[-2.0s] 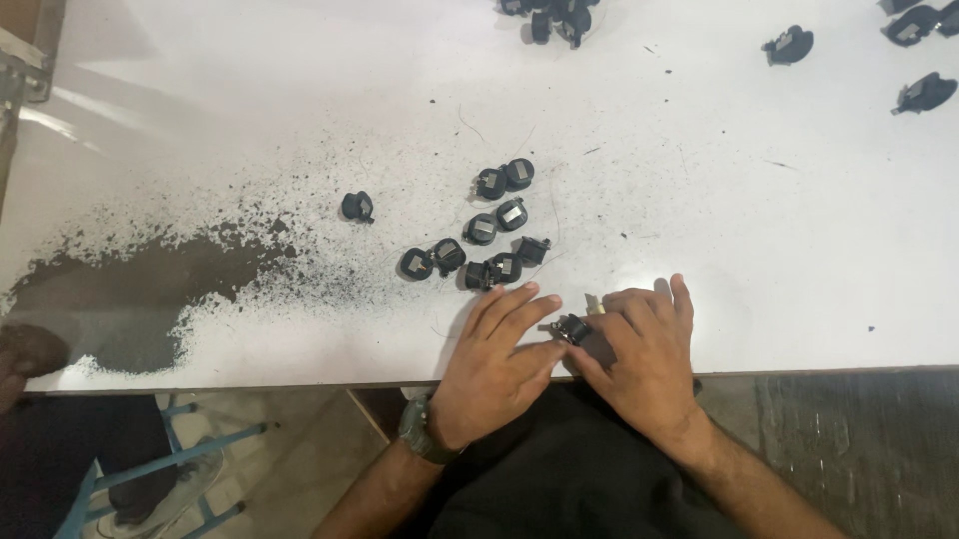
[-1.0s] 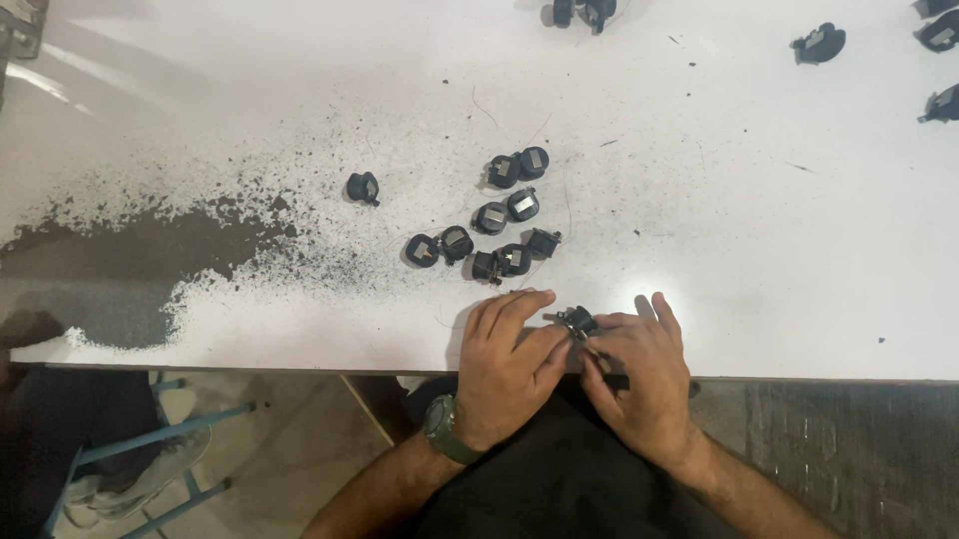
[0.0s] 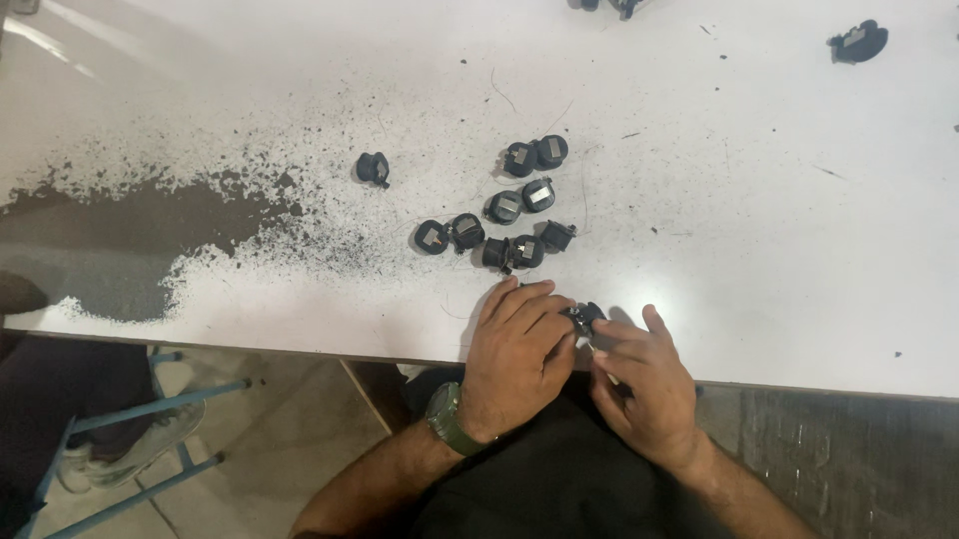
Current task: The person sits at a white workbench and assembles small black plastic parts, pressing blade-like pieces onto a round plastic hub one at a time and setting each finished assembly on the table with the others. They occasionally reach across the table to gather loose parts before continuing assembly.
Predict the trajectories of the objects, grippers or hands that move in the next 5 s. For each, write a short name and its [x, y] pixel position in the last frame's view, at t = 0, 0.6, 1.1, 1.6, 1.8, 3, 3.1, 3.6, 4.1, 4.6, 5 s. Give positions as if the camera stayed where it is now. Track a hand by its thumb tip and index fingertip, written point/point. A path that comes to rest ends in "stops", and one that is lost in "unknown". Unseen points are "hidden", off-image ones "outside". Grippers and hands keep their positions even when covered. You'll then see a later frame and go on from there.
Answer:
small cream-handled snips: [598, 353] [628, 337] [615, 303] [616, 310] [620, 314] [619, 315] [618, 314] [607, 367] [616, 349] [694, 302] [625, 319]
round black plastic part: [586, 319] [585, 320] [596, 321] [595, 330] [593, 330] [592, 332] [590, 333] [597, 335] [603, 320] [822, 213] [862, 153]
round black plastic part: [556, 235] [556, 235] [556, 235] [556, 235] [556, 235] [556, 235] [556, 235] [556, 235] [556, 235] [575, 289] [591, 334]
left hand: [568, 335]/[567, 329] [560, 340]/[553, 321] [592, 320]/[589, 304] [582, 341]/[585, 319] [570, 340]/[567, 327] [568, 332]/[564, 324] [563, 339]/[559, 332] [578, 353]/[566, 346] [583, 349]/[568, 339] [558, 254]/[570, 225] [611, 353]/[583, 326]
right hand: [593, 364]/[600, 355] [621, 354]/[614, 338] [593, 351]/[608, 312] [592, 355]/[608, 324] [589, 355]/[610, 326] [591, 359]/[608, 329] [591, 358]/[607, 328] [598, 369]/[610, 357] [615, 349]/[623, 334] [693, 322]/[694, 308] [606, 370]/[617, 328]

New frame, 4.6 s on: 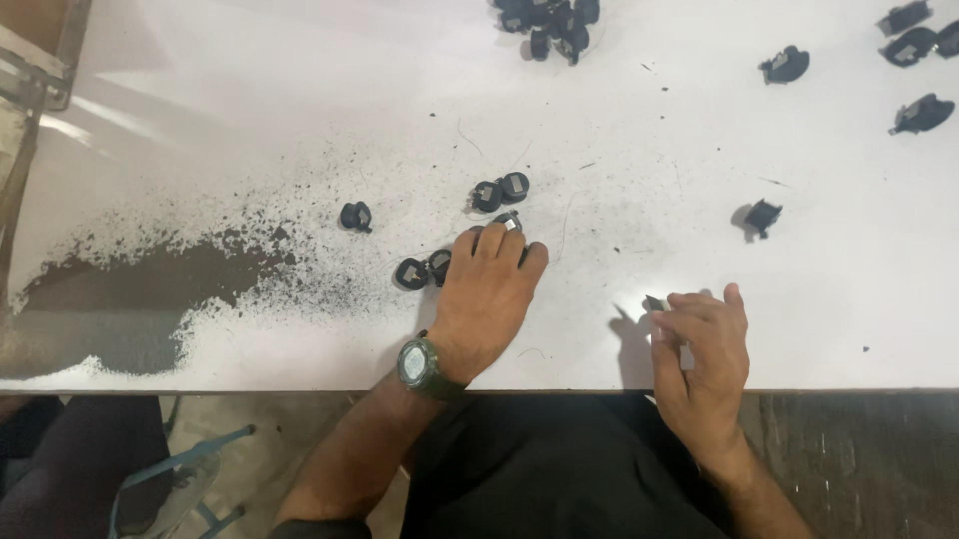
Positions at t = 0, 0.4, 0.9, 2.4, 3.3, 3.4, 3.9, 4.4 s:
small cream-handled snips: [656, 311] [596, 333] [593, 323] [610, 374] [657, 344] [645, 325] [605, 343] [613, 334]
round black plastic part: [763, 217] [783, 160] stops
round black plastic part: [545, 309] [565, 350] [577, 353] [582, 359] [588, 361] [586, 362] [588, 367] [524, 343]
left hand: [527, 276]/[534, 249] [582, 366]/[552, 342] [550, 384]/[567, 334] [564, 377]/[554, 370] [583, 383]/[563, 362] [596, 389]/[570, 340] [582, 376]/[580, 351] [536, 361]/[524, 332]
right hand: [659, 330]/[655, 316] [583, 384]/[587, 342] [581, 377]/[583, 334] [592, 393]/[602, 381] [647, 365]/[639, 351] [639, 362]/[630, 342] [600, 382]/[597, 355] [601, 385]/[605, 351]

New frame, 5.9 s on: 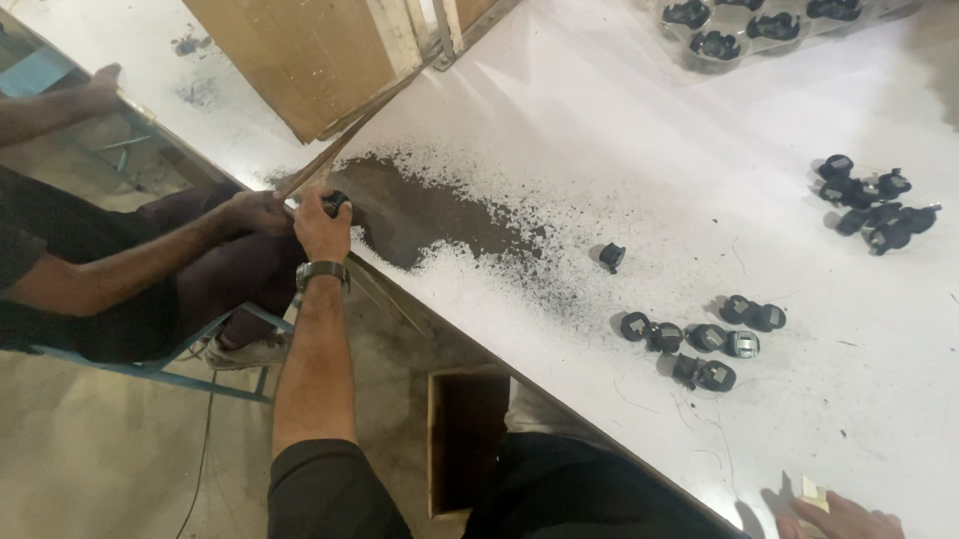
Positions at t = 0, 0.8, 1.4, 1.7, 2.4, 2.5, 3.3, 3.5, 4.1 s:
small cream-handled snips: [811, 493] [793, 495] [781, 505] [762, 424] [754, 452] [818, 482] [748, 480] [745, 491] outside
round black plastic part: [334, 204] [339, 204] [343, 204] [355, 212] [376, 216] hidden hidden hidden hidden
round black plastic part: [716, 376] [716, 376] [716, 376] [716, 376] [716, 376] [716, 376] [716, 494] [720, 509] [739, 508]
left hand: [359, 176]/[332, 157] [241, 206]/[243, 210] [341, 187]/[331, 174] [361, 183]/[350, 184] [633, 433]/[639, 409] [659, 425]/[684, 404] [694, 498]/[724, 484] [695, 510]/[722, 499] [669, 508]/[686, 495]
right hand: [766, 504]/[789, 487] [769, 519]/[785, 506] [755, 526]/[767, 507] [721, 459]/[746, 430] [723, 483]/[740, 463] [780, 497]/[791, 480] [705, 529]/[742, 491] [705, 532]/[738, 499] outside

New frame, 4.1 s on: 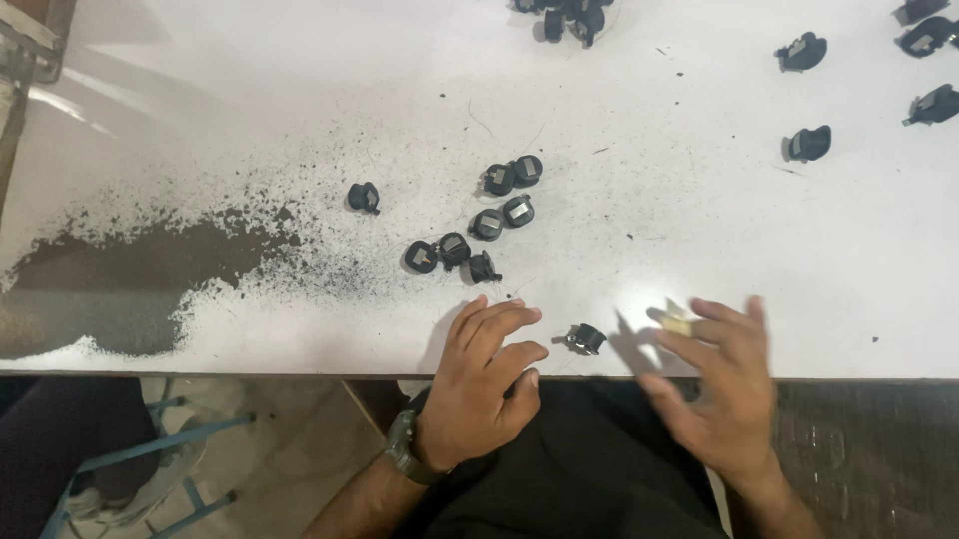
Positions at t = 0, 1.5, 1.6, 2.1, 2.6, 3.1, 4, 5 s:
small cream-handled snips: [674, 322] [603, 371] [607, 372] [602, 369] [604, 373] [604, 372] [595, 365] [611, 316]
left hand: [534, 381]/[540, 360] [567, 356]/[564, 347] [569, 358]/[567, 347] [576, 363]/[577, 355] [570, 361]/[570, 350] [574, 357]/[577, 346] [564, 354]/[567, 346] [547, 334]/[544, 313]
right hand: [650, 371]/[667, 338] [597, 377]/[610, 365] [598, 372]/[610, 362] [594, 368]/[605, 358] [593, 367]/[605, 360] [594, 369]/[604, 361] [590, 370]/[597, 367] [589, 364]/[600, 329]

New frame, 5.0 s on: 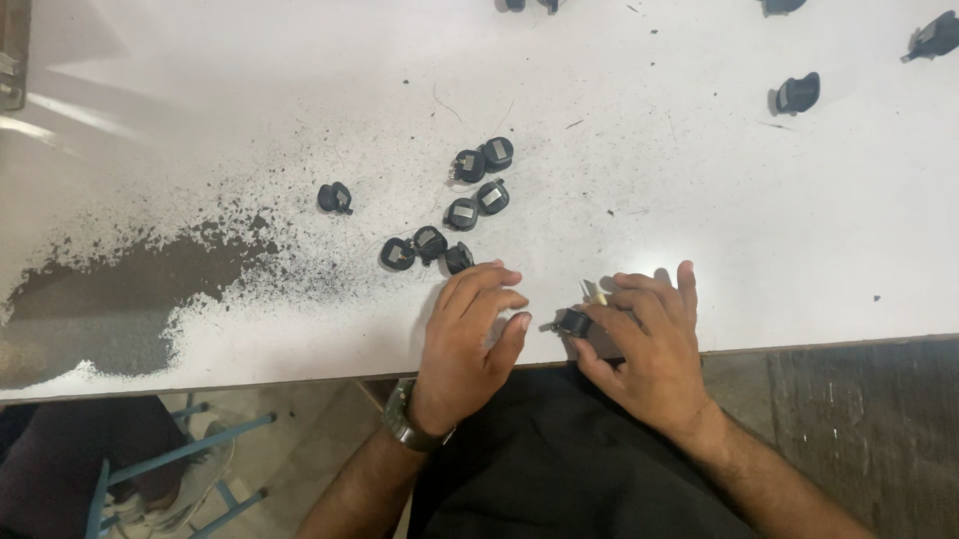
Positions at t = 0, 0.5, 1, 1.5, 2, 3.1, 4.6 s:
small cream-handled snips: [596, 295] [598, 296] [591, 302] [595, 296] [602, 360] [604, 303] [584, 356]
round black plastic part: [571, 323] [574, 324] [575, 327] [574, 324] [585, 319] [676, 244] [676, 244]
round black plastic part: [458, 259] [458, 259] [458, 259] [458, 259] [458, 259] [477, 270] [561, 320]
left hand: [528, 321]/[523, 300] [552, 332]/[549, 325] [561, 341]/[563, 329] [546, 331]/[547, 322] [562, 336]/[555, 327] [484, 286]/[468, 257] [551, 351]/[551, 339]
right hand: [578, 346]/[586, 309] [578, 345]/[589, 312] [579, 352]/[587, 319] [584, 350]/[590, 311] [594, 354]/[599, 344] [614, 330]/[591, 315] [575, 353]/[580, 343]

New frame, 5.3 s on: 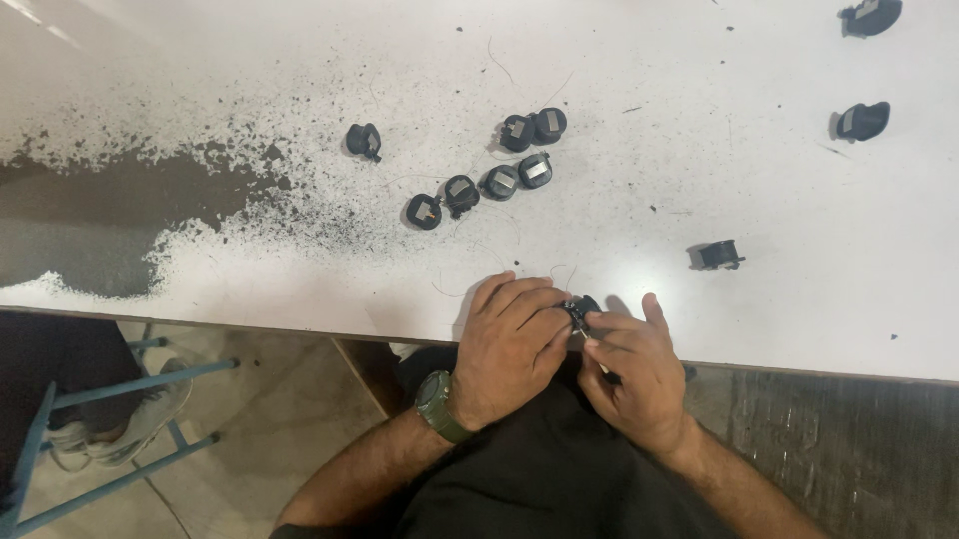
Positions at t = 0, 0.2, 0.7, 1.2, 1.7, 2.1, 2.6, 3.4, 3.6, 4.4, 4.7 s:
small cream-handled snips: [592, 344] [591, 335] [614, 282] [612, 294] [623, 324] [606, 351] [689, 291] [611, 285] [614, 293] [600, 355] [595, 349]
round black plastic part: [583, 313] [584, 308] [584, 304] [586, 317] [591, 315] [595, 320] [707, 223] [756, 169] stops
round black plastic part: [501, 181] [501, 181] [501, 181] [501, 181] [501, 181] [501, 181] [501, 181] [575, 305] [588, 325] [578, 313] [579, 312]
left hand: [563, 331]/[566, 318] [560, 332]/[562, 320] [557, 313]/[558, 299] [574, 336]/[578, 320] [568, 330]/[557, 323] [573, 336]/[564, 328] [515, 232]/[491, 187] [591, 321]/[576, 289] [576, 357]/[587, 307] [560, 338]/[563, 322] [560, 338]/[563, 328]
right hand: [589, 348]/[594, 348] [590, 343]/[591, 341] [586, 332]/[602, 293] [586, 342]/[597, 306] [599, 347]/[607, 333] [597, 350]/[607, 343] [670, 288]/[690, 275] [598, 343]/[602, 296] [587, 342]/[601, 302] [592, 358]/[604, 339] [586, 352]/[593, 339]

